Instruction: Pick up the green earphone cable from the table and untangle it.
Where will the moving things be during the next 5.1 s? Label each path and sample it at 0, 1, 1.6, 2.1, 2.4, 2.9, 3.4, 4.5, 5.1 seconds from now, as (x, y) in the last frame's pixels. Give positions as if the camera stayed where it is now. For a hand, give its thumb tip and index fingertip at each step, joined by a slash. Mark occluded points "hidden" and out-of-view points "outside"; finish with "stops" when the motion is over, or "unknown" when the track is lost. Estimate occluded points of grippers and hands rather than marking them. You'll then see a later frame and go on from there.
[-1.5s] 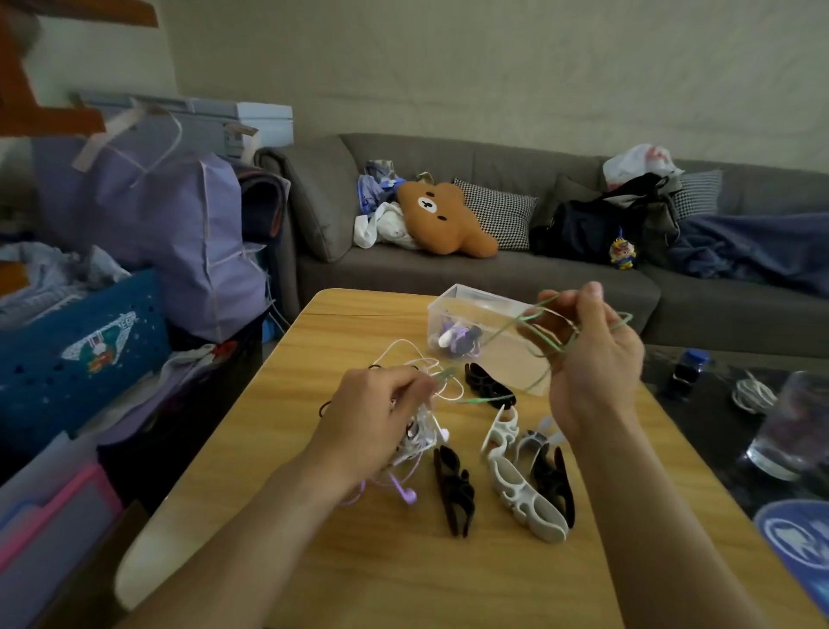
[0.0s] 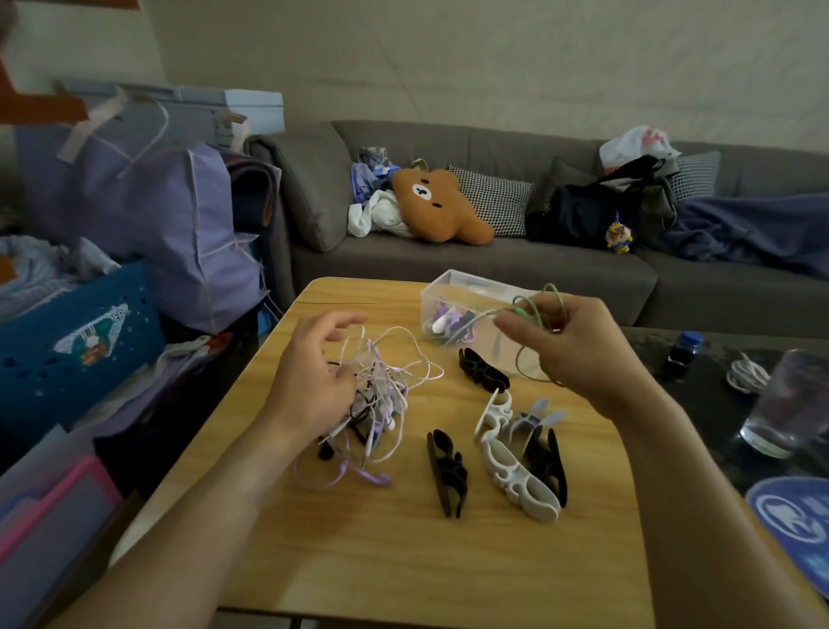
green earphone cable: (531, 318) (561, 331) (496, 312) (562, 290) (465, 343) (470, 326) (460, 333) (475, 330) (463, 344)
tangled bunch of white, purple and black earphones: (373, 399) (374, 403) (346, 401) (397, 414) (404, 416) (401, 394) (390, 410) (410, 413) (408, 433)
left hand: (351, 369)/(371, 320) (316, 337)/(316, 328) (461, 379)/(447, 291) (433, 377)/(419, 389) (415, 359)/(411, 364) (396, 328)/(394, 332) (384, 317)/(383, 323) (401, 340)/(399, 341) (411, 360)/(406, 352)
right hand: (496, 313)/(500, 325) (584, 278)/(552, 299) (505, 278)/(486, 300) (544, 266)/(516, 270) (422, 352)/(437, 353) (435, 318)/(434, 333) (411, 334)/(413, 342) (451, 310)/(438, 325) (456, 300)/(423, 333)

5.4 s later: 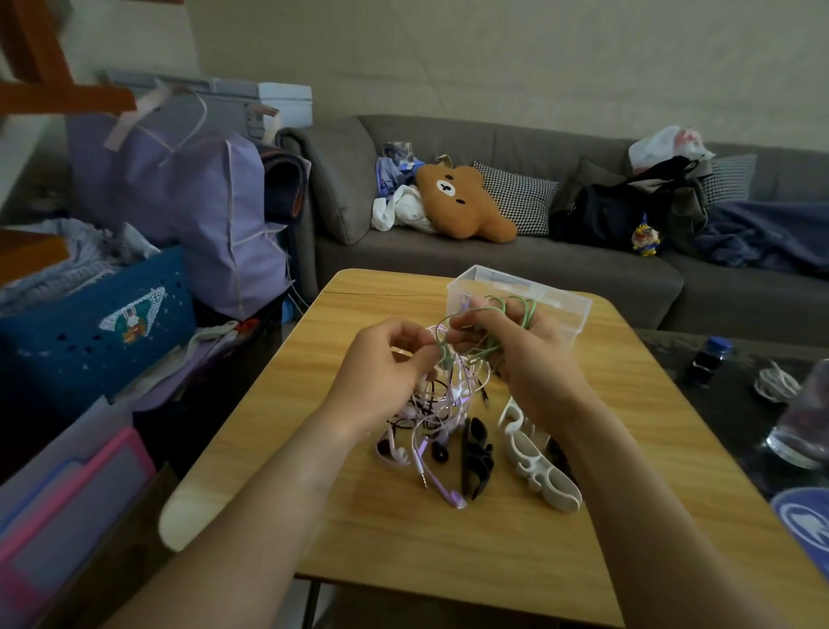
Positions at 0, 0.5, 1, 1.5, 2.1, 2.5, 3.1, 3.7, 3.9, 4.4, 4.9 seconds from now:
green earphone cable: (495, 327) (503, 314) (512, 311) (522, 312) (497, 333) (556, 330) (572, 346) (553, 349) (606, 362) (565, 370) (510, 340)
tangled bunch of white, purple and black earphones: (438, 409) (447, 408) (441, 402) (439, 408) (426, 409) (414, 416) (399, 385) (362, 366) stops
left hand: (436, 349)/(434, 346) (457, 350)/(451, 345) (432, 316)/(433, 318) (446, 331)/(439, 313) (432, 319)/(435, 329) (421, 360)/(416, 359) (389, 339)/(389, 305) (502, 409)/(497, 394) (401, 325)/(417, 340) (348, 315)/(360, 318) (474, 329)/(525, 358)
right hand: (473, 301)/(458, 323) (453, 331)/(455, 319) (476, 320)/(476, 313) (468, 319)/(479, 313) (453, 334)/(460, 325) (538, 307)/(547, 301) (540, 363)/(543, 352) (528, 359)/(503, 339) (557, 345)/(551, 345) (607, 346)/(604, 360) (514, 271)/(469, 284)

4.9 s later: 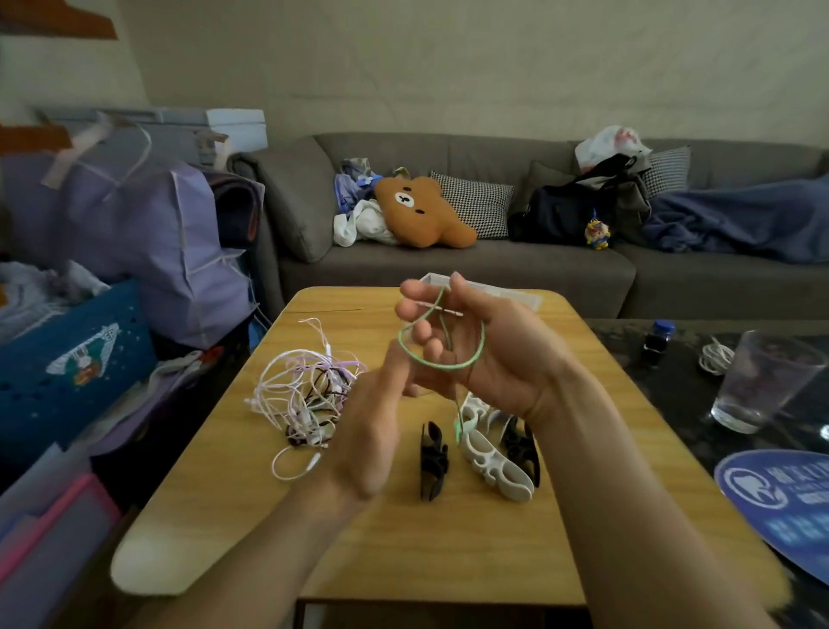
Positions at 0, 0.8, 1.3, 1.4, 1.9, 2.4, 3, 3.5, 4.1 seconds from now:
green earphone cable: (443, 344) (471, 355) (424, 399) (418, 400) (402, 400) (389, 406) (385, 386) (405, 398) (403, 391)
left hand: (405, 337)/(458, 360) (352, 337)/(365, 364) (385, 347)/(387, 374) (399, 347)/(401, 376) (401, 350)/(423, 337) (375, 338)/(394, 322) (357, 328)/(355, 317) (383, 367)/(415, 379) (382, 344)/(384, 354)
right hand: (444, 278)/(401, 295) (537, 312)/(528, 355) (473, 311)/(473, 295) (411, 347)/(404, 310) (405, 329)/(405, 351) (381, 373)/(378, 384) (382, 375)/(379, 389) (405, 333)/(413, 364) (451, 318)/(458, 341)

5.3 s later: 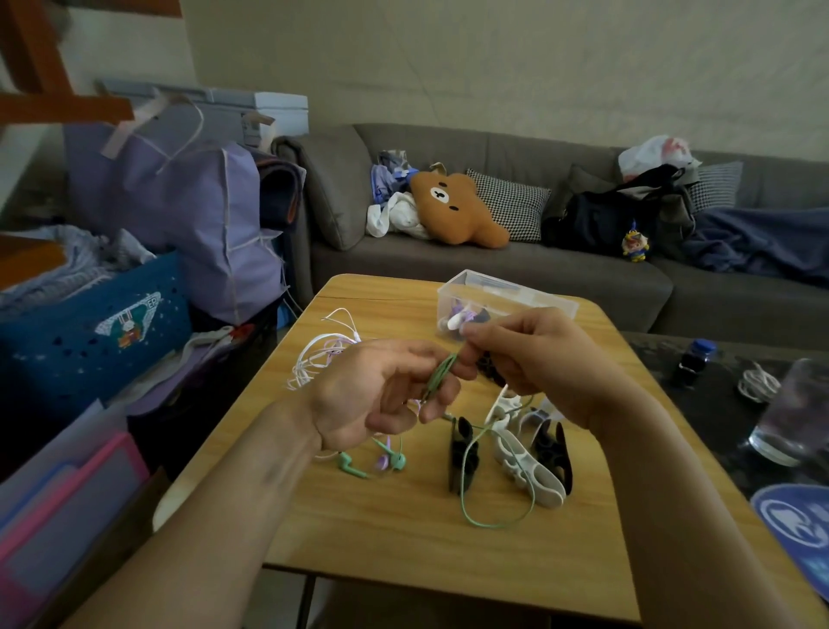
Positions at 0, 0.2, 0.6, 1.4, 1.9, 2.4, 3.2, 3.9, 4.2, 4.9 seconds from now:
green earphone cable: (443, 383) (454, 387) (390, 333) (423, 368) (372, 327) (418, 298) (413, 316) (438, 365) (402, 336) (454, 360)
left hand: (441, 365)/(469, 381) (448, 359)/(449, 387) (389, 293)/(408, 286) (417, 349)/(427, 383) (348, 288)/(385, 298) (353, 292)/(352, 336) (328, 280)/(348, 327) (424, 331)/(423, 381) (387, 319)/(409, 323) (446, 351)/(449, 394)
right hand: (463, 328)/(463, 362) (466, 335)/(476, 352) (402, 366)/(397, 389) (463, 302)/(456, 331) (408, 358)/(393, 367) (542, 300)/(561, 270) (570, 324)/(593, 286) (437, 353)/(435, 356) (445, 355)/(439, 370) (451, 340)/(457, 363)

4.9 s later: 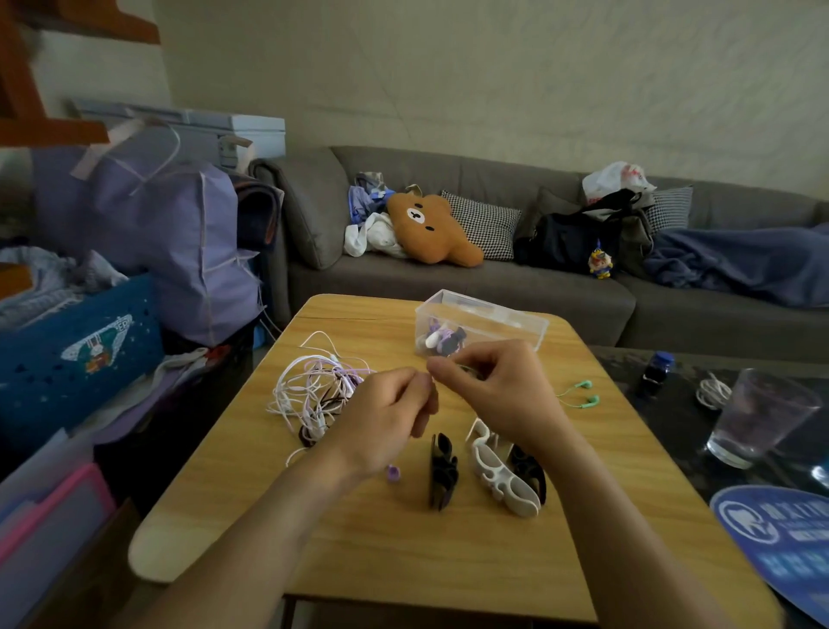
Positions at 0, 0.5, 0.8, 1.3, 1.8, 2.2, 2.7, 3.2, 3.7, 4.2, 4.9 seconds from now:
green earphone cable: (433, 379) (402, 402) (373, 368) (405, 401) (406, 404) (365, 350) (359, 344) (338, 336) (292, 343) (388, 367) (409, 362)
left hand: (425, 370)/(429, 411) (402, 385)/(405, 409) (363, 352)/(383, 349) (404, 365)/(411, 415) (421, 377)/(428, 405) (347, 326)/(356, 345) (330, 321)/(341, 333) (322, 319)/(323, 311) (259, 330)/(289, 319) (395, 348)/(400, 376) (434, 377)/(439, 367)
right hand: (429, 359)/(435, 381) (444, 349)/(447, 370) (420, 380)/(421, 393) (420, 372)/(416, 377) (432, 357)/(433, 369) (406, 390)/(406, 400) (464, 337)/(460, 348) (503, 365)/(500, 370) (493, 368)/(483, 382) (503, 375)/(499, 395) (418, 424)/(413, 435)

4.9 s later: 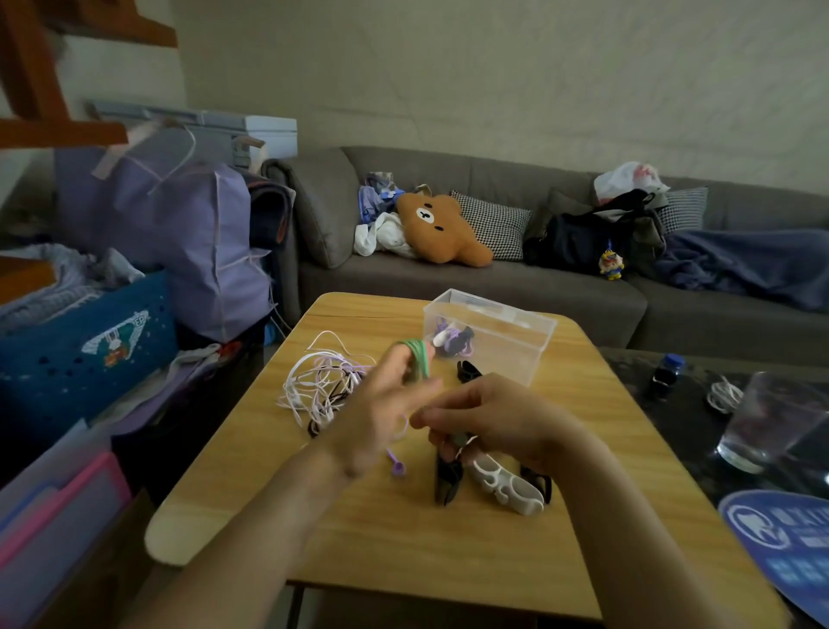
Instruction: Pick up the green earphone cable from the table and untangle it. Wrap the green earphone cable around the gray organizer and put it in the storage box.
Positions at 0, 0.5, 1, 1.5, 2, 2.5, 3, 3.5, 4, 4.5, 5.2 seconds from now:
green earphone cable: (416, 359) (472, 377) (392, 377) (363, 375) (427, 376) (495, 382) (535, 364) (551, 342) (490, 364) (450, 381) (441, 380)
gray cable organizer clip: (494, 428) (494, 428) (494, 428) (494, 428) (494, 428) (494, 428) (538, 400) (536, 365) (441, 384) (417, 387) (416, 390)
left hand: (440, 374)/(445, 364) (446, 373)/(457, 413) (389, 338)/(397, 394) (363, 349)/(365, 369) (414, 351)/(424, 351) (467, 379)/(472, 382) (522, 411)/(492, 417) (513, 373)/(513, 376) (437, 373)/(452, 382) (422, 370)/(439, 398) (419, 364)/(439, 392)
right hand: (423, 420)/(419, 431) (442, 383)/(453, 382) (407, 360)/(388, 364) (366, 378)/(357, 350) (438, 350)/(421, 359) (510, 359)/(496, 365) (549, 355)/(525, 364) (566, 336)/(546, 339) (502, 350)/(482, 360) (459, 362)/(439, 378) (452, 362)/(438, 379)

